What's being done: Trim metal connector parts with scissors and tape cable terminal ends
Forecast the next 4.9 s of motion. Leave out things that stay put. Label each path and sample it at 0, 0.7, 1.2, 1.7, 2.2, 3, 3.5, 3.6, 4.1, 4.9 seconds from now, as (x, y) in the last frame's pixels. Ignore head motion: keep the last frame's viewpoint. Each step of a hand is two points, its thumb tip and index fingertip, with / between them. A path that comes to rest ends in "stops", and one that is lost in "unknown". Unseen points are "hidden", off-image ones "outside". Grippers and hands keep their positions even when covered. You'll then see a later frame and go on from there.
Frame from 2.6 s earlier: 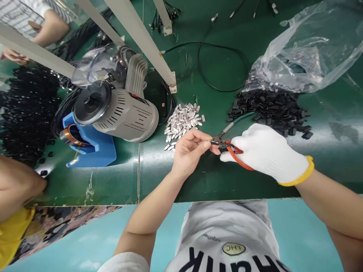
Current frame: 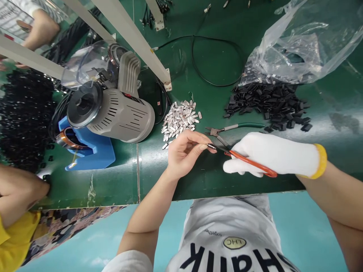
red-handled scissors: (234, 154) (225, 144) (223, 144) (224, 147) (224, 146) (224, 145) stops
small metal connector with black casing: (211, 146) (206, 138) (205, 137) (206, 138) (205, 138) (203, 138) (200, 137) (199, 137) (200, 137) (202, 139)
left hand: (207, 148)/(205, 144) (205, 139)/(208, 143) (206, 139)/(206, 143) (206, 139)/(208, 143) (205, 140)/(207, 142) (205, 140)/(208, 142) (203, 138)/(204, 141) (203, 138)/(203, 142) (203, 139)/(204, 142) (206, 141)/(206, 144)
right hand: (224, 166)/(252, 169) (229, 144)/(244, 152) (229, 145)/(242, 153) (220, 153)/(242, 157) (219, 153)/(241, 156) (223, 149)/(242, 152) (219, 149)/(237, 150) (221, 147)/(236, 148) (222, 146)/(237, 149) (224, 143)/(237, 146)

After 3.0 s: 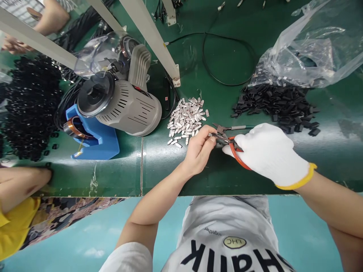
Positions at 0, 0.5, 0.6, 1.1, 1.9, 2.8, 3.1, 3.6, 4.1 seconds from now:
red-handled scissors: (232, 144) (230, 142) (229, 142) (230, 142) (231, 141) (231, 141) (232, 142) (236, 146) (239, 147)
right hand: (231, 147)/(250, 151) (228, 146)/(245, 149) (229, 145)/(244, 147) (231, 144)/(245, 148) (233, 141)/(246, 145) (234, 142)/(248, 148) (235, 143)/(250, 148) (232, 154)/(254, 156) (231, 162)/(247, 170)

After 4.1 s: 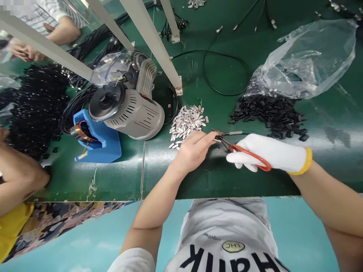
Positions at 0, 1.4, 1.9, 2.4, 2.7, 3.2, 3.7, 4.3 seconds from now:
red-handled scissors: (236, 149) (273, 114) (273, 111) (297, 98) (329, 88) outside outside outside
clear plastic bag of connectors: (302, 63) (302, 63) (302, 63) (302, 63) (302, 63) (303, 64) (294, 73) (301, 66)
left hand: (212, 143)/(220, 136) (197, 125)/(196, 130) (221, 149)/(222, 148) (242, 135)/(246, 138) (275, 146)/(274, 144) (311, 75)/(310, 79) (292, 69)/(291, 71) (294, 67)/(301, 66)
right hand: (229, 162)/(244, 170) (263, 120)/(286, 123) (256, 114)/(269, 116) (281, 99)/(285, 105) (324, 78)/(310, 92) outside outside outside

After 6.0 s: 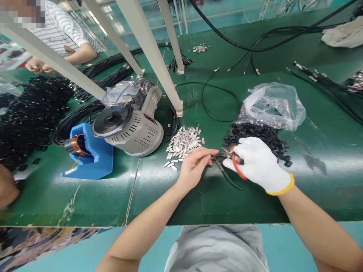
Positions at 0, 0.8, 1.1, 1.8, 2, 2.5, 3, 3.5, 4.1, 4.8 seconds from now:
red-handled scissors: (234, 157) (229, 160) (227, 161) (227, 162) (227, 163) (228, 163) (229, 166) (228, 163) (227, 166) (228, 167)
small metal connector with black casing: (215, 156) (213, 155) (216, 158) (217, 159) (217, 159) (218, 159) (218, 161) (219, 159) (220, 162) (219, 163)
left hand: (211, 157)/(217, 153) (213, 157)/(211, 155) (216, 159)/(213, 158) (216, 160)/(213, 158) (217, 161)/(213, 158) (217, 161)/(213, 158) (218, 162)/(213, 159) (219, 160)/(216, 158) (220, 163)/(217, 162) (219, 163)/(214, 162)
right hand: (227, 160)/(239, 160) (226, 163)/(236, 161) (225, 165)/(236, 163) (225, 166)/(237, 165) (225, 166)/(237, 166) (226, 166)/(239, 170) (228, 169)/(242, 172) (227, 167)/(239, 169) (221, 176)/(237, 170) (225, 169)/(240, 172)

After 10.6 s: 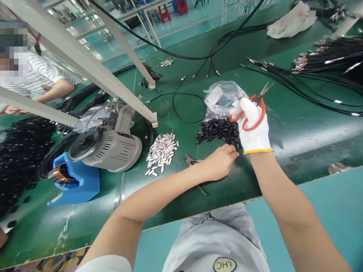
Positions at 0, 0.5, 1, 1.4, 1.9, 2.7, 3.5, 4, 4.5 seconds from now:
red-handled scissors: (256, 102) (230, 123) (208, 140) (189, 159) (190, 159) (191, 158) (192, 162) (191, 158) (192, 159)
small metal connector with black casing: hidden (201, 135) (191, 146) (179, 158) (170, 155) (170, 155) (172, 158) (171, 155) (176, 155)
left hand: (234, 158)/(240, 159) (200, 142)/(203, 135) (190, 147)/(193, 143) (177, 157)/(180, 157) (169, 157)/(170, 154) (169, 158)/(168, 156) (170, 159)/(169, 158) (169, 157)/(168, 156) (174, 161)/(173, 158)

